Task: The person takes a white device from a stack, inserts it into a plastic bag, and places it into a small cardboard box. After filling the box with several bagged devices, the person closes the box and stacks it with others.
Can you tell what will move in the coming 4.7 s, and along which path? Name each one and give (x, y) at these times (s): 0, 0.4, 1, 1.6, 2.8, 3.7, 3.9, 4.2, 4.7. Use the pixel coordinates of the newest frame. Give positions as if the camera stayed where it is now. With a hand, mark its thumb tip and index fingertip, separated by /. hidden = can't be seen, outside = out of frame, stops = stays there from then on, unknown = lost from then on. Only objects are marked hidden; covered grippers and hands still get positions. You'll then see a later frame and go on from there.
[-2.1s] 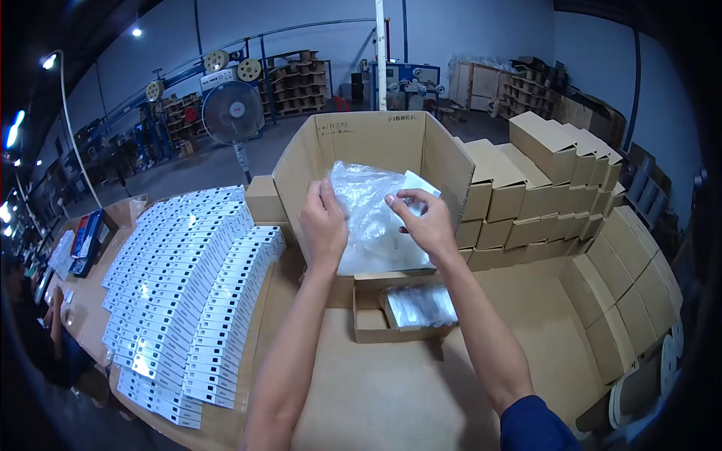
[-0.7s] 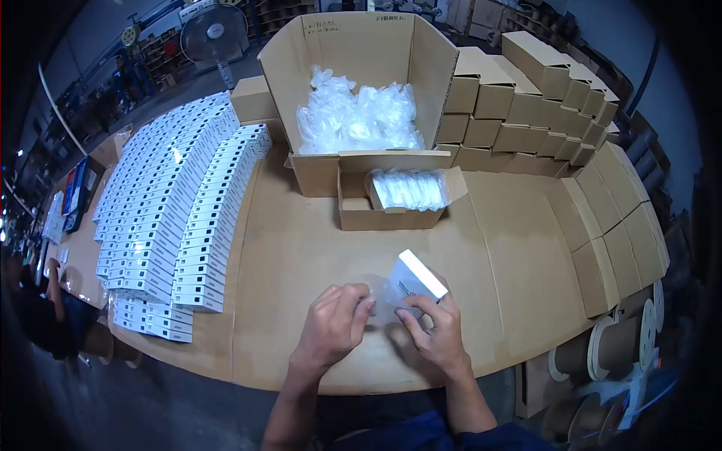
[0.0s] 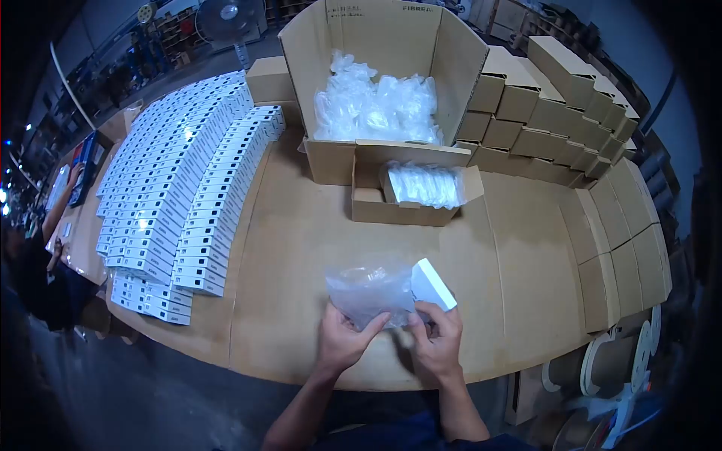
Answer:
white square device: (430, 289) (454, 266) (407, 289) (380, 297) (384, 300) (380, 304) (382, 305) (385, 305) (375, 267)
clear plastic bag: (370, 295) (390, 313) (385, 318) (375, 330) (376, 301) (376, 300) (375, 303) (380, 307) (368, 267)
left hand: (387, 318)/(364, 285) (388, 330)/(373, 305) (386, 330)/(368, 304) (344, 307)/(360, 294) (358, 296)/(353, 265) (343, 288)/(354, 288) (339, 288)/(347, 286) (369, 315)/(370, 285) (355, 288)/(346, 244)
right hand: (414, 313)/(413, 307) (467, 283)/(506, 258) (416, 289)/(434, 266) (401, 278)/(405, 257) (388, 310)/(394, 283) (386, 318)/(385, 297) (388, 316)/(388, 295) (392, 318)/(391, 295) (400, 280)/(400, 269)

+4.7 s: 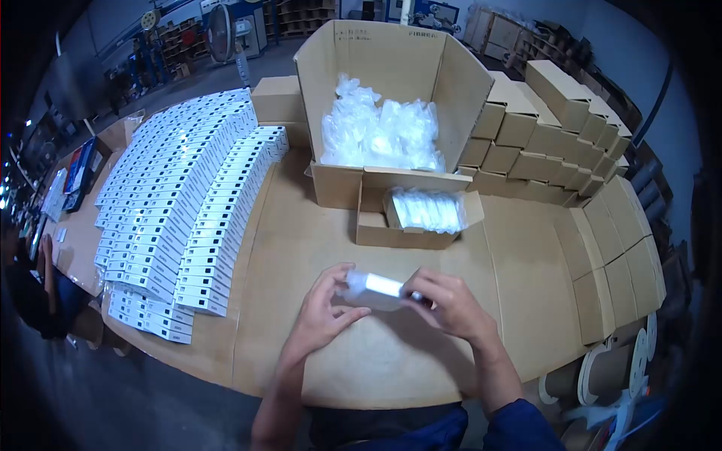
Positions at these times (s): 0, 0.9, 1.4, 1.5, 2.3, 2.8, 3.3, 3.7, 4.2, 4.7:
white square device: (385, 291) (394, 205) (389, 209) stops
clear plastic bag: (378, 291) (393, 204) (389, 209) stops
white square device: (201, 308) (201, 308) (201, 308) (201, 308) (205, 316) (265, 300) (423, 135) (435, 122) (434, 202) (435, 284)
clear plastic bag: hidden hidden hidden hidden hidden hidden (359, 124) (384, 115) (391, 221) (394, 317)
left hand: (363, 310)/(354, 268) (353, 265)/(359, 222) (332, 303)/(326, 263) (299, 321)/(285, 286) (204, 332)/(196, 318) (261, 331)/(256, 319) (332, 136)/(340, 133) (360, 112)/(359, 109) (372, 191)/(387, 200) (386, 301)/(405, 286)
right hand: (408, 303)/(409, 292) (394, 217)/(398, 212) (382, 242)/(389, 209) (351, 263)/(353, 224) (233, 304)/(204, 288) (285, 309)/(272, 267) (422, 138)/(410, 131) (420, 133)/(422, 109) (429, 227)/(428, 225) (430, 307)/(430, 309)

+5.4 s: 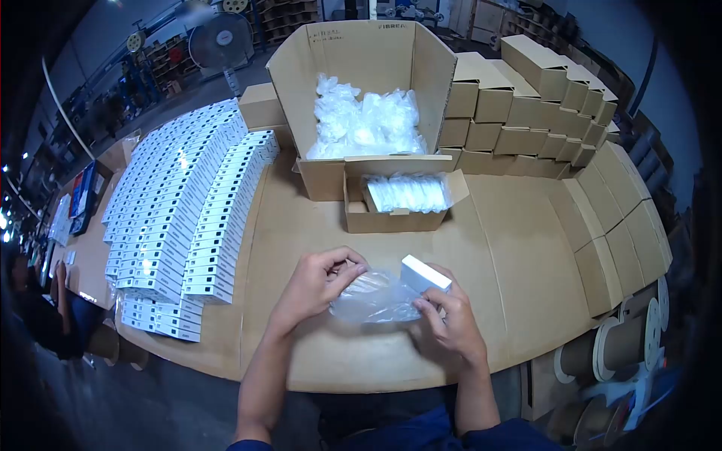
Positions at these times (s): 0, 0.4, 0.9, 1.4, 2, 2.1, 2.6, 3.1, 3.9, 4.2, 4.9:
white square device: (423, 281) (420, 285) (431, 277) (401, 260) (404, 269) (400, 275) (375, 286) (363, 276) (370, 295) stops
clear plastic bag: (375, 300) (374, 287) (370, 300) (386, 319) (379, 320) (379, 319) (373, 326) (367, 313) (369, 296) stops
left hand: (359, 267)/(362, 267) (364, 287)/(366, 275) (385, 316)/(375, 295) (394, 332)/(389, 313) (386, 329)/(379, 306) (385, 329)/(377, 306) (353, 303)/(362, 290) (340, 291)/(350, 276) (334, 294)/(342, 270) (338, 290)/(351, 268) (339, 285)/(353, 291)
right hand: (415, 302)/(419, 303) (411, 299)/(411, 309) (433, 293)/(426, 284) (419, 262)/(438, 245) (416, 258)/(427, 242) (411, 262)/(421, 246) (382, 270)/(387, 256) (393, 294)/(394, 287) (397, 295)/(400, 281) (380, 304)/(385, 276) (382, 310)/(373, 297)

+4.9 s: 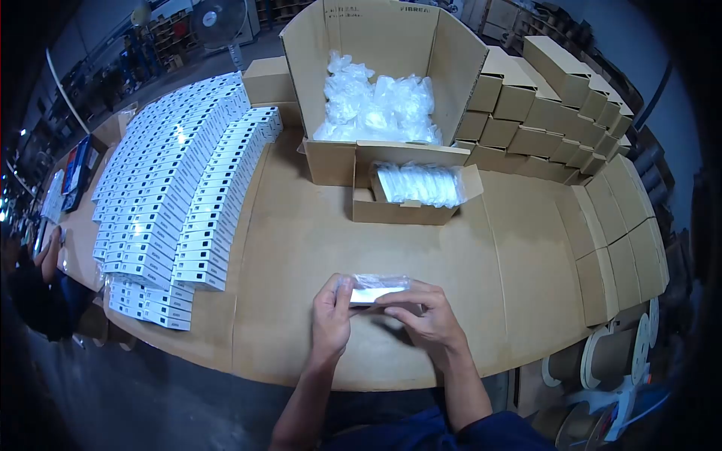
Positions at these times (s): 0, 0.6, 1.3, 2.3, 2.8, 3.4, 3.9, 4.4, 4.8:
white square device: (377, 295) (382, 297) (384, 174) (377, 183) stops
clear plastic bag: (376, 290) (378, 299) (381, 173) (377, 182) stops
white square device: (200, 283) (200, 283) (200, 283) (200, 283) (196, 283) (217, 299) (331, 212) (412, 63) (420, 55)
clear plastic bag: hidden hidden hidden hidden hidden hidden (318, 51) (360, 71) (360, 29)
left hand: (344, 279)/(358, 286) (370, 308)/(374, 292) (348, 242)/(354, 199) (344, 254)/(346, 207) (210, 304)/(192, 280) (209, 319)/(200, 305) (315, 251)/(319, 230) (349, 52)/(350, 50) (351, 24)/(349, 20)
right hand: (389, 310)/(382, 295) (394, 306)/(391, 282) (398, 197)/(404, 189) (377, 202)/(383, 194) (265, 277)/(241, 247) (241, 278)/(209, 248) (333, 207)/(318, 190) (406, 63)/(396, 55) (403, 58)/(404, 52)

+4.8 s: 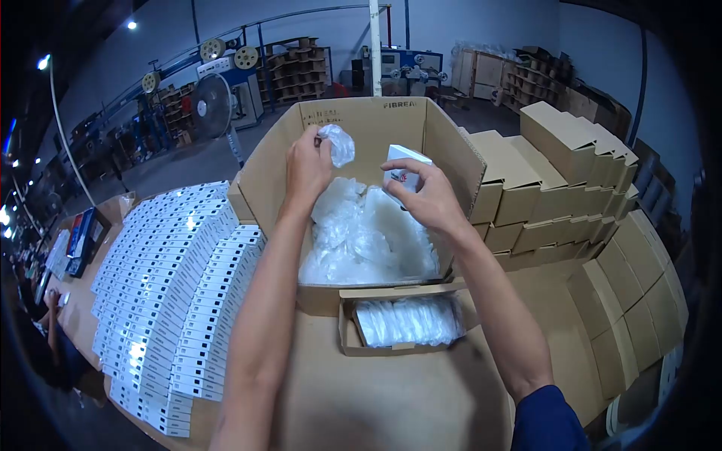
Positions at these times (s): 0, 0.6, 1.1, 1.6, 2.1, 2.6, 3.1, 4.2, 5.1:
white square device: (406, 171) (409, 345) (421, 417) (401, 425) (393, 423) (398, 424) (396, 437) (400, 434) (362, 431)
clear plastic bag: (336, 145) (353, 415) outside outside outside outside outside outside outside
left hand: (326, 140)/(324, 134) (323, 374)/(327, 379) (342, 431)/(341, 426) (316, 427)/(329, 424) (314, 428)/(321, 424) (360, 450)/(348, 448) (335, 434)/(323, 425) outside/(354, 438) outside/(356, 431)
right hand: (384, 187)/(387, 174) (394, 390)/(405, 388) (398, 449)/(402, 431) (382, 449)/(384, 446) (377, 449)/(381, 443) outside/(387, 444) outside (407, 445)/(428, 433) (381, 430)/(362, 428)

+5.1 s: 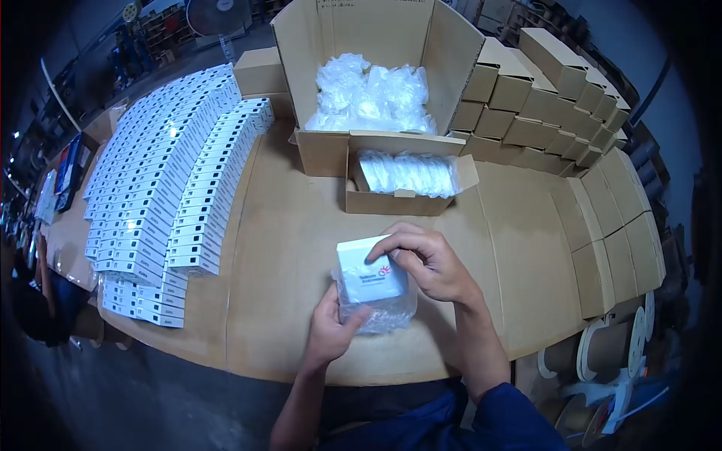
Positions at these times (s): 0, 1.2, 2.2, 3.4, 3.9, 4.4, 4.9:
white square device: (371, 269) (374, 293) (382, 297) (358, 160) (351, 167) (352, 175) (352, 175)
clear plastic bag: (376, 301) (366, 292) (373, 296) (357, 158) (351, 167) (352, 175) (352, 175)
left hand: (366, 303)/(362, 279) (350, 288)/(360, 276) (356, 294)/(353, 266) (333, 225)/(344, 190) (318, 219)/(338, 186) (322, 223)/(339, 189) (197, 289)/(182, 267)
right hand: (394, 259)/(375, 256) (380, 300)/(378, 284) (390, 308)/(386, 287) (362, 177)/(369, 164) (351, 192)/(355, 171) (364, 219)/(356, 180) (263, 276)/(232, 247)

